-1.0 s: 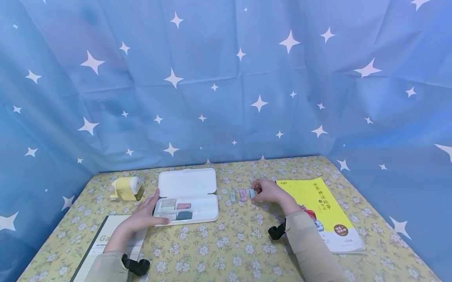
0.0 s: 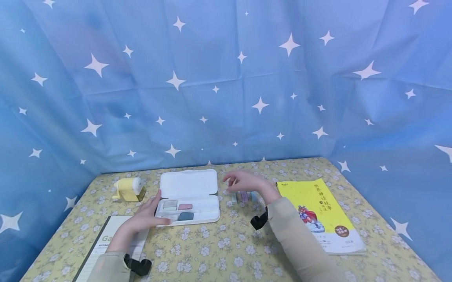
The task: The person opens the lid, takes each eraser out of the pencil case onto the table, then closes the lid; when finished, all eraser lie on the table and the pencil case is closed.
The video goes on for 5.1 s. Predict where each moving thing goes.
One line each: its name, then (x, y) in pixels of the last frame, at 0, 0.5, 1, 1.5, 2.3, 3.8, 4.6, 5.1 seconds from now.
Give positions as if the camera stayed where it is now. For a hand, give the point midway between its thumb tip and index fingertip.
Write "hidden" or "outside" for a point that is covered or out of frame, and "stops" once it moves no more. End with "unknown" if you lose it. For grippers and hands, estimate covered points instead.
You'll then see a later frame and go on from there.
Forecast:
pink eraser: (186, 207) (186, 207) (186, 207) (186, 207) (184, 206) (200, 197) (230, 192) (250, 191)
right hand: (229, 187) (203, 194) (194, 201) (192, 204) (190, 206) (205, 197) (237, 192) (257, 192)

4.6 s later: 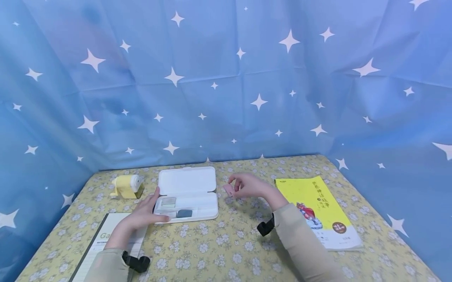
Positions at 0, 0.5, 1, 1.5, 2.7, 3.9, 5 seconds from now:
pink eraser: (229, 190) (249, 188) (262, 187) stops
right hand: (235, 190) (256, 190) (268, 188) (269, 191) (267, 185) (202, 200) (191, 212)

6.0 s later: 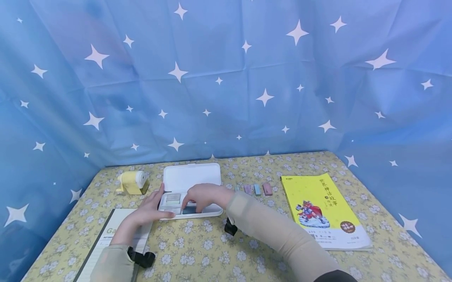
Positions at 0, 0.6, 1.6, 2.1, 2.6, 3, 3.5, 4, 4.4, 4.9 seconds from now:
dark teal eraser: (189, 210) (191, 204) (206, 199) (218, 198) (229, 203) (237, 206) (240, 208) stops
right hand: (195, 211) (195, 205) (211, 200) (223, 199) (235, 205) (242, 209) (245, 211) (244, 212) (245, 212) (239, 201)

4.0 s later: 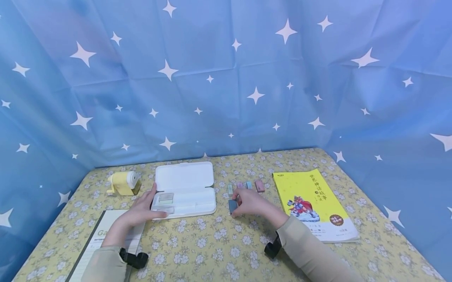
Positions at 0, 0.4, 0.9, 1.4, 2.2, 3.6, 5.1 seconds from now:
right hand: (237, 209) (238, 209) (232, 199) (204, 196) (176, 203) (170, 211) (174, 207)

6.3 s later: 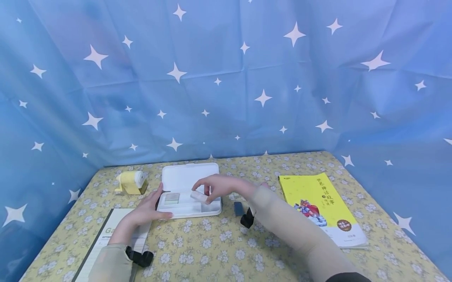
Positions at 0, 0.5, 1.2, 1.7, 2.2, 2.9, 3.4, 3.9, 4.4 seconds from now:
white eraser: (200, 197) (216, 198) (238, 200) (247, 201) (251, 204) stops
right hand: (204, 197) (220, 198) (242, 200) (251, 202) (255, 206) (256, 209) (251, 199) (218, 195) (194, 189)

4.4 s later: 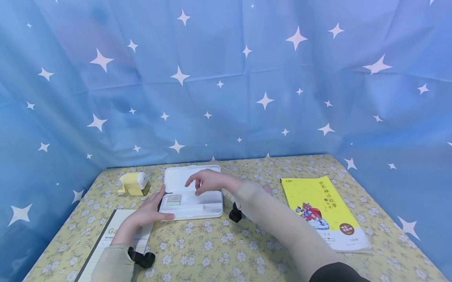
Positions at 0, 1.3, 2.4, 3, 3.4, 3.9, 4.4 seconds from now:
pale grey-green eraser: (174, 199) (173, 198) (180, 194) (197, 190) (203, 187) (213, 186) (231, 191)
right hand: (196, 191) (180, 199) (184, 196) (200, 191) (207, 187) (217, 186) (234, 192)

